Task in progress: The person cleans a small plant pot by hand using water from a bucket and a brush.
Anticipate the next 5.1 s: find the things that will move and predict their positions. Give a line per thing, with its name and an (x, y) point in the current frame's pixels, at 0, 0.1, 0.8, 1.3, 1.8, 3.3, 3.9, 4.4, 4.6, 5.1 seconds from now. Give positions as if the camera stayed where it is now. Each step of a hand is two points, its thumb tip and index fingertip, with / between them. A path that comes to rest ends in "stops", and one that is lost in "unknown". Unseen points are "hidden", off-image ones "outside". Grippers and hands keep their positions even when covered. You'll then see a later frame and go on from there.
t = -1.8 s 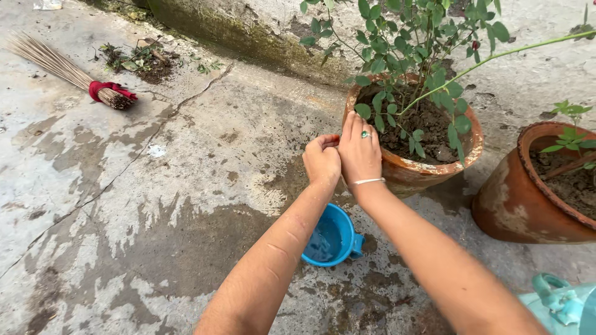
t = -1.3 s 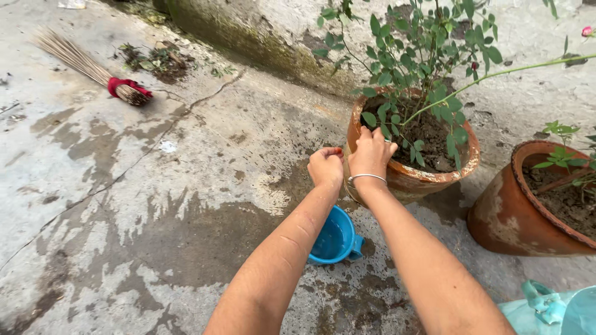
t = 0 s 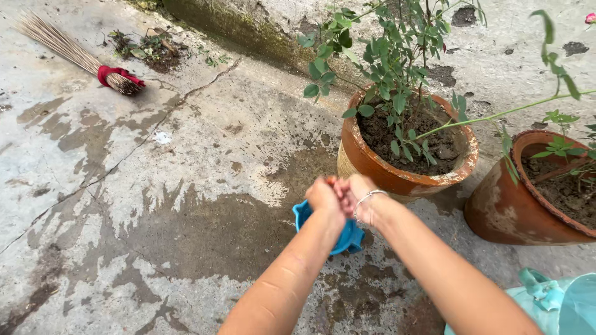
terracotta pot with cream base and rose plant: (408, 149) (408, 149) (410, 142) (405, 141) (411, 142) (428, 153) stops
left hand: (323, 177)/(334, 181) (322, 148)/(338, 150) (357, 116)/(347, 106) (368, 137)/(341, 124) (362, 118)/(348, 101) (349, 177)/(346, 183) (381, 116)/(374, 108) (419, 164)/(379, 159) (394, 142)/(363, 137) (405, 173)/(376, 167)
right hand: (342, 188)/(341, 189) (346, 160)/(340, 166) (359, 157)/(358, 132) (379, 163)/(378, 144) (374, 160)/(380, 145) (372, 206)/(367, 197) (376, 209)/(371, 201) (358, 235)/(358, 216) (358, 233)/(360, 211) (356, 224)/(357, 208)

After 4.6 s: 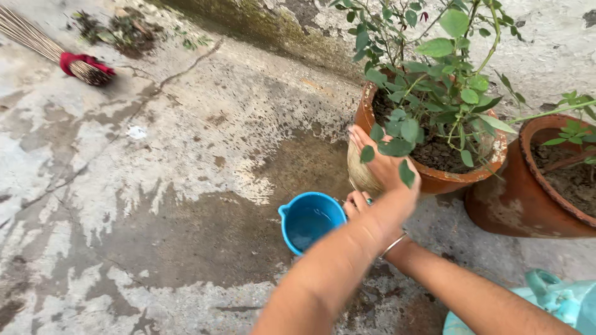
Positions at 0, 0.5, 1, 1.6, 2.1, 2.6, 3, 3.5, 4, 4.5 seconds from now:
left hand: (388, 132)/(353, 127) (401, 168)/(368, 160) (326, 212)/(319, 214) (326, 166)/(344, 171) (385, 140)/(356, 123) (376, 98)/(372, 88) (378, 104)/(367, 87) (377, 130)/(353, 112) (325, 225)/(320, 237) (320, 210)/(321, 212)
right hand: (349, 233)/(351, 208) (347, 223)/(348, 206) (328, 237)/(323, 232) (341, 178)/(345, 178) (393, 188)/(387, 170) (400, 171)/(429, 154) (406, 167)/(422, 166) (455, 188)/(452, 173) (344, 245)/(337, 216) (316, 220)/(314, 215)

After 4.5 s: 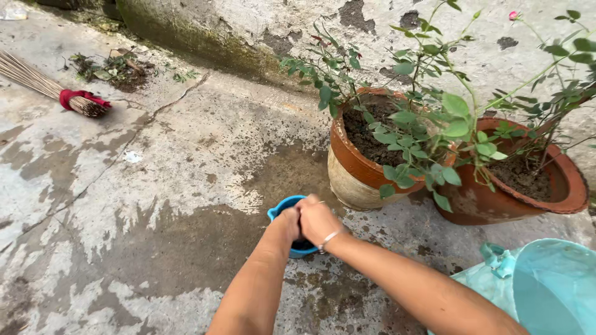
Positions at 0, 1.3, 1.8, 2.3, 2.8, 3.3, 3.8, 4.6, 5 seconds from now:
left hand: (307, 218)/(308, 220) (344, 117)/(332, 105) (372, 145)/(335, 140) (341, 125)/(327, 123) (341, 118)/(336, 116) (350, 126)/(331, 117) (360, 138)/(333, 129) (314, 224)/(309, 234) (303, 175)/(301, 180)
right hand: (303, 221)/(300, 216) (329, 200)/(325, 211) (337, 225)/(335, 218) (339, 218)/(336, 206) (375, 183)/(398, 195) (400, 176)/(435, 180) (456, 160)/(449, 153) (334, 207)/(327, 211) (326, 194)/(323, 194)

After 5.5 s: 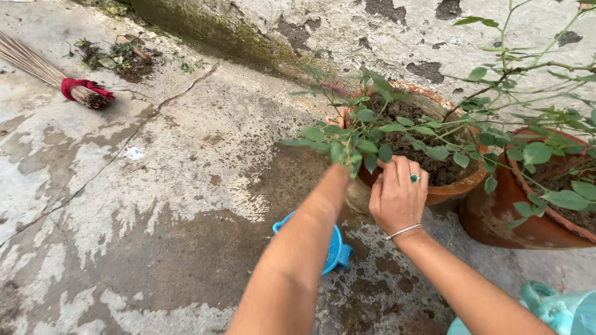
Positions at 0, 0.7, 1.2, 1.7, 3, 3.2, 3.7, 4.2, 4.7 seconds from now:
left hand: (359, 135)/(360, 130) (361, 152)/(368, 152) (360, 108)/(367, 105) (360, 125)/(361, 112) (317, 206)/(313, 215) (331, 146)/(331, 131) (358, 103)/(354, 96) (364, 139)/(335, 120) (360, 112)/(358, 98)
right hand: (382, 178)/(382, 166) (382, 175)/(385, 169) (372, 168)/(391, 156) (396, 182)/(398, 171) (353, 254)/(345, 239) (348, 237)/(345, 222) (336, 241)/(331, 224) (333, 244)/(327, 229) (412, 206)/(416, 211)

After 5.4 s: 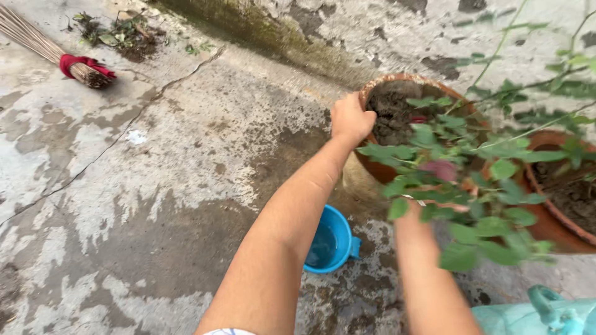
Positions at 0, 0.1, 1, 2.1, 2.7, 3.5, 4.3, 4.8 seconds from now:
left hand: (366, 114)/(360, 107) (370, 120)/(359, 109) (318, 222)/(310, 227) (349, 87)/(353, 96) (369, 123)/(346, 122) (351, 128)/(344, 114) (319, 232)/(315, 234) (321, 235)/(317, 233)
right hand: (442, 194)/(434, 195) (442, 195)/(434, 195) (330, 234)/(322, 225) (386, 172)/(385, 152) (403, 163)/(397, 160) (400, 163)/(393, 161) (332, 243)/(329, 239) (346, 226)/(345, 227)

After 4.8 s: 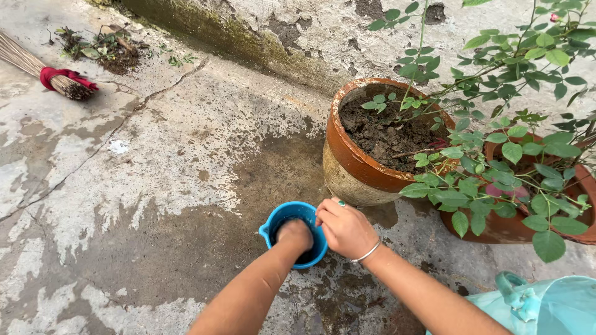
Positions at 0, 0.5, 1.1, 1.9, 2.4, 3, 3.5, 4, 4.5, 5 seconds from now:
terracotta pot with cream base and rose plant: (389, 143) (389, 143) (389, 143) (389, 143) (391, 140) (392, 141) (389, 145) (389, 145) (386, 136) (384, 132)
left hand: (306, 238)/(302, 236) (340, 132)/(329, 118) (345, 92)/(346, 95) (345, 113)/(339, 109) (338, 109)/(341, 84) (357, 145)/(326, 119) (308, 237)/(307, 236) (304, 179)/(301, 185) (325, 93)/(333, 97) (333, 111)/(324, 100)
right hand: (324, 223)/(323, 224) (359, 163)/(353, 152) (368, 161)/(359, 142) (356, 154)/(355, 143) (338, 137)/(354, 142) (383, 179)/(396, 166) (320, 239)/(314, 231) (365, 170)/(365, 164) (366, 165)/(364, 161) (366, 165)/(363, 159)

